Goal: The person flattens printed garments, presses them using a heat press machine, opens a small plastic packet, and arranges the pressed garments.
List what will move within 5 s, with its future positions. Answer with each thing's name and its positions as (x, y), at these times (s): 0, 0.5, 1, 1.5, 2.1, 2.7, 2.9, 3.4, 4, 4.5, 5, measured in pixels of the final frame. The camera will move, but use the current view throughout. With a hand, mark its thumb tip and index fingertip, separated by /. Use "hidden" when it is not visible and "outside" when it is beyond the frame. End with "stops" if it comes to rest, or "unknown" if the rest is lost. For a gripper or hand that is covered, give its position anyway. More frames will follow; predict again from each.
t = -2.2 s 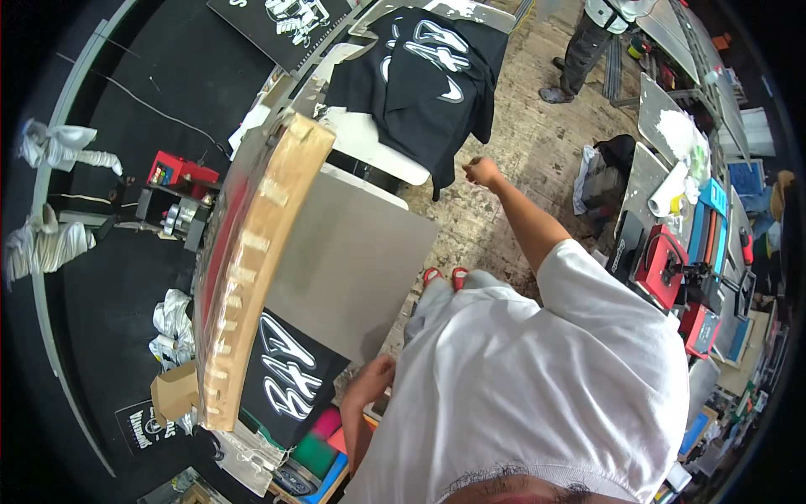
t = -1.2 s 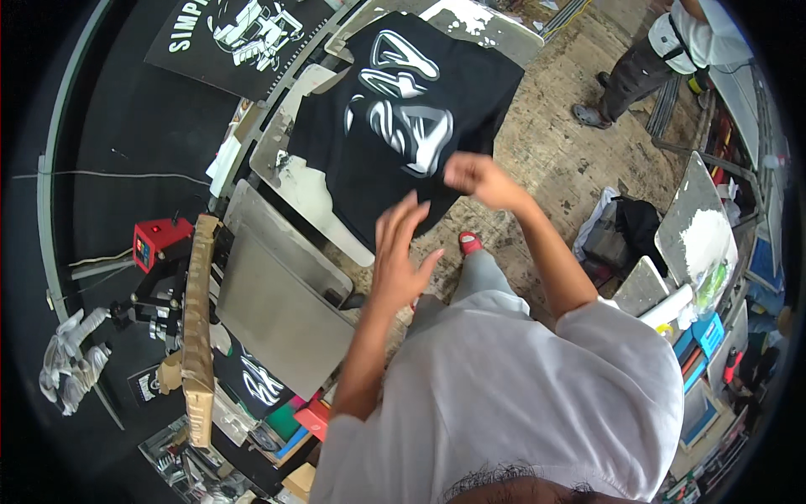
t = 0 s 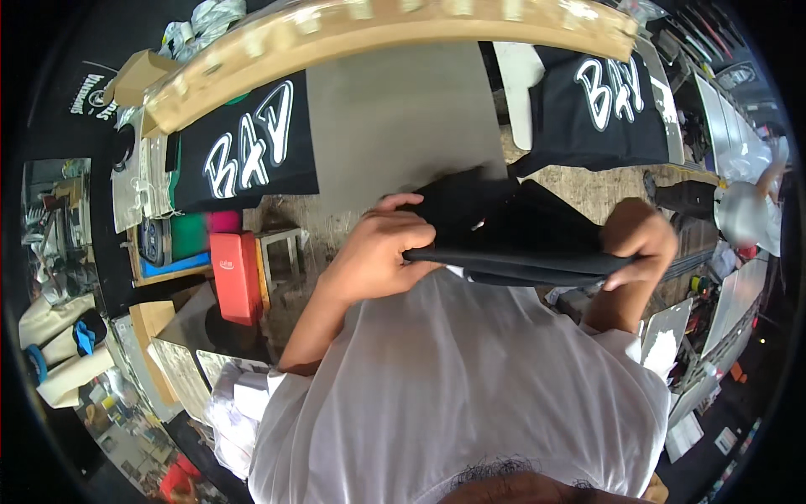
black T-shirt with white BAD print: (514, 233) (466, 219) (362, 169) (378, 173) (405, 107) (398, 128) (400, 125) (415, 126) (413, 138) (399, 136) (399, 136)
left hand: (428, 255)/(416, 240) (340, 196)/(343, 184) (155, 171)/(152, 150) (272, 151)/(267, 148) (317, 32)/(308, 27) (309, 164)/(318, 168) (313, 182)/(335, 189) (315, 200)/(308, 205) (325, 222)/(319, 226) (304, 229)/(299, 228) (308, 196)/(307, 192)
right hand: (612, 289)/(612, 264) (689, 237)/(686, 205) (660, 112)/(654, 90) (570, 106)/(570, 96) (485, 20)/(484, 12) (521, 165)/(517, 184) (498, 198)/(487, 221) (535, 169)/(525, 164) (545, 192)/(537, 191) (682, 116)/(684, 124) (651, 201)/(653, 178)

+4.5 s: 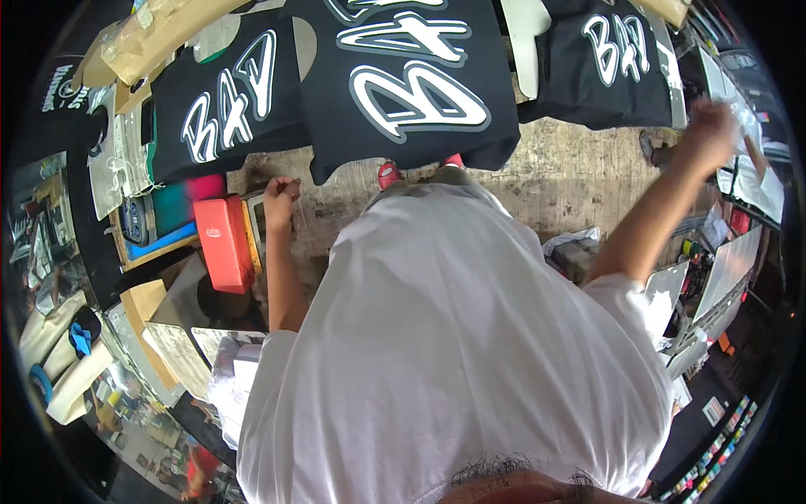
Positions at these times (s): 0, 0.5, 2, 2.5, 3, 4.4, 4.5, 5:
black T-shirt with white BAD print: (412, 79) (412, 79) (412, 79) (412, 61) (686, 282) hidden hidden hidden
red heat press lid with taped edges and wrapped handle: (170, 25) (170, 25) (170, 25) outside (419, 7) (408, 39) (406, 36) (410, 44)
left hand: (296, 179)/(291, 178) (302, 141)/(301, 138) (289, 79)/(290, 91) (300, 152)/(300, 158) (235, 151)/(236, 150) (440, 98)/(449, 66) (432, 81)/(444, 65) (434, 8)/outside
right hand: (706, 96)/(706, 103) (762, 196)/(758, 172) (550, 34)/(547, 29) unknown

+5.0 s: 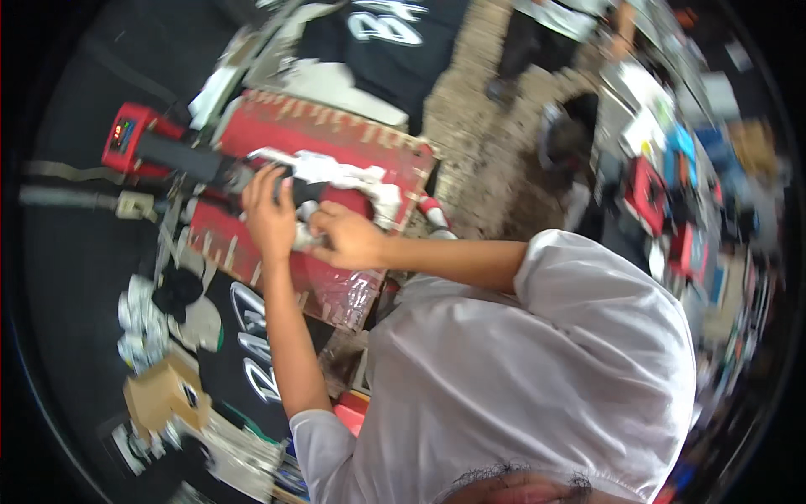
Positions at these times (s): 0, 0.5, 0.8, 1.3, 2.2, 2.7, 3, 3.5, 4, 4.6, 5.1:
left hand: (288, 177)/(280, 167) (294, 168)/(280, 164) (290, 172)/(283, 164) (290, 173)/(284, 165) (286, 175)/(282, 163) (290, 174)/(286, 166) (291, 175)/(287, 164) (270, 172)/(234, 203) (279, 159)/(277, 167) (299, 198)/(274, 190) (278, 338)/(296, 333)
right hand: (314, 250)/(319, 229) (303, 240)/(322, 209) (298, 241)/(320, 205) (298, 246)/(322, 211) (298, 246)/(321, 211) (303, 244)/(325, 210) (306, 243)/(328, 211) (307, 250)/(312, 211) (322, 237)/(327, 216) (315, 253)/(308, 212) (491, 154)/(486, 156)

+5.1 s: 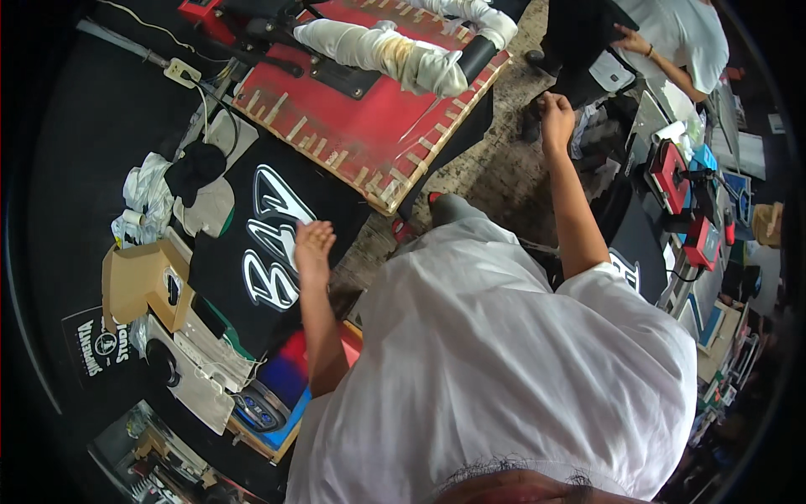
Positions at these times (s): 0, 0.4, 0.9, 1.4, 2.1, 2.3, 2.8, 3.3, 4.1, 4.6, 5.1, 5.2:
black T-shirt with white BAD print: (463, 136) (445, 145) (446, 136) (440, 163) (418, 156) (411, 147) (398, 244) (328, 312) (263, 311) (277, 249) (286, 249) (285, 248)
left hand: (298, 220)/(318, 221) (356, 210)/(382, 211) (369, 215)/(373, 203) (373, 270)/(367, 256) (390, 274)/(386, 270) (386, 274)/(383, 272) (319, 317)/(317, 309) (266, 370)/(264, 360) (197, 373)/(198, 368) (193, 277)/(190, 277) (192, 272)/(190, 273) (194, 270)/(188, 271)
right hand: (546, 90)/(542, 93) (486, 88)/(493, 69) (514, 81)/(507, 74) (541, 182)/(536, 184) (366, 54)/(362, 46) (377, 67)/(369, 51) (476, 134)/(463, 125) (395, 217)/(386, 205) (295, 157)/(290, 162) (267, 140)/(271, 133) (274, 134)/(281, 129) (276, 136)/(286, 127)

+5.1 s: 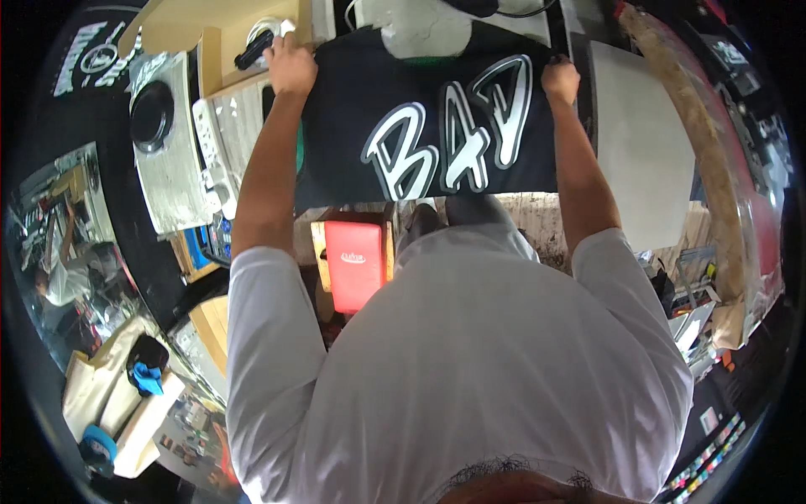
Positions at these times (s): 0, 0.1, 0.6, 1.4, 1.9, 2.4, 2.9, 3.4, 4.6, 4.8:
left hand: (312, 49)/(306, 47) (321, 51)/(310, 45) (320, 210)/(321, 206) (326, 198)/(312, 204) (319, 190)/(320, 177) (295, 175)/(297, 181) (297, 172)/(295, 181) (305, 171)/(304, 177) (349, 30)/(342, 34) (360, 45)/(353, 42)
right hand: (552, 53)/(556, 54) (550, 56)/(560, 59) (541, 204)/(550, 192) (553, 177)/(559, 183) (562, 174)/(565, 178) (548, 161)/(551, 159) (557, 163)/(563, 163) (520, 55)/(527, 49) (492, 33)/(495, 26) (491, 41)/(501, 27)

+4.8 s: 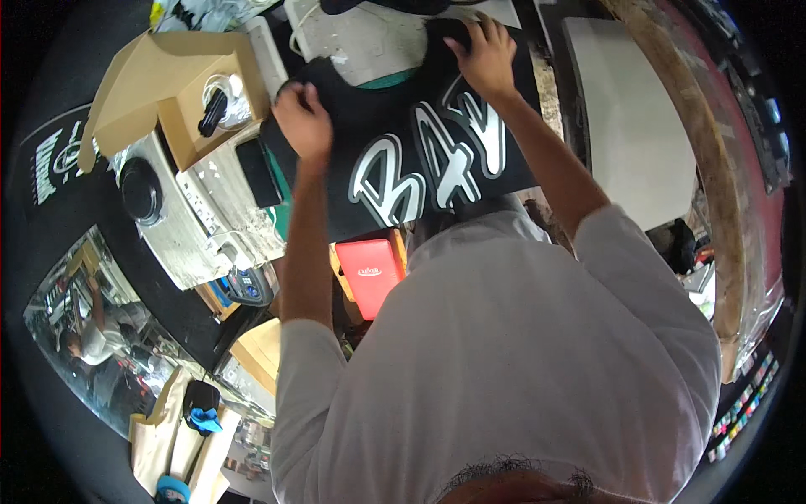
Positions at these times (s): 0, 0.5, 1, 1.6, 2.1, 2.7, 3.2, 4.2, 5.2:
black T-shirt with white BAD print: (409, 149) (434, 129) stops
left hand: (312, 86)/(304, 84) (349, 139)/(315, 121) (467, 143)/(465, 108) (514, 33)/(509, 14) (500, 11)/(504, 12) (498, 53)/(489, 18) (479, 103)/(469, 70) (462, 146)/(457, 119) (453, 195)/(453, 182)
right hand: (450, 39)/(457, 21) (495, 114)/(513, 97) (517, 291)/(517, 294) (488, 311)/(486, 311) (469, 294)/(464, 297) (484, 294)/(480, 295) (508, 309)/(503, 307) (524, 321)/(520, 317) outside

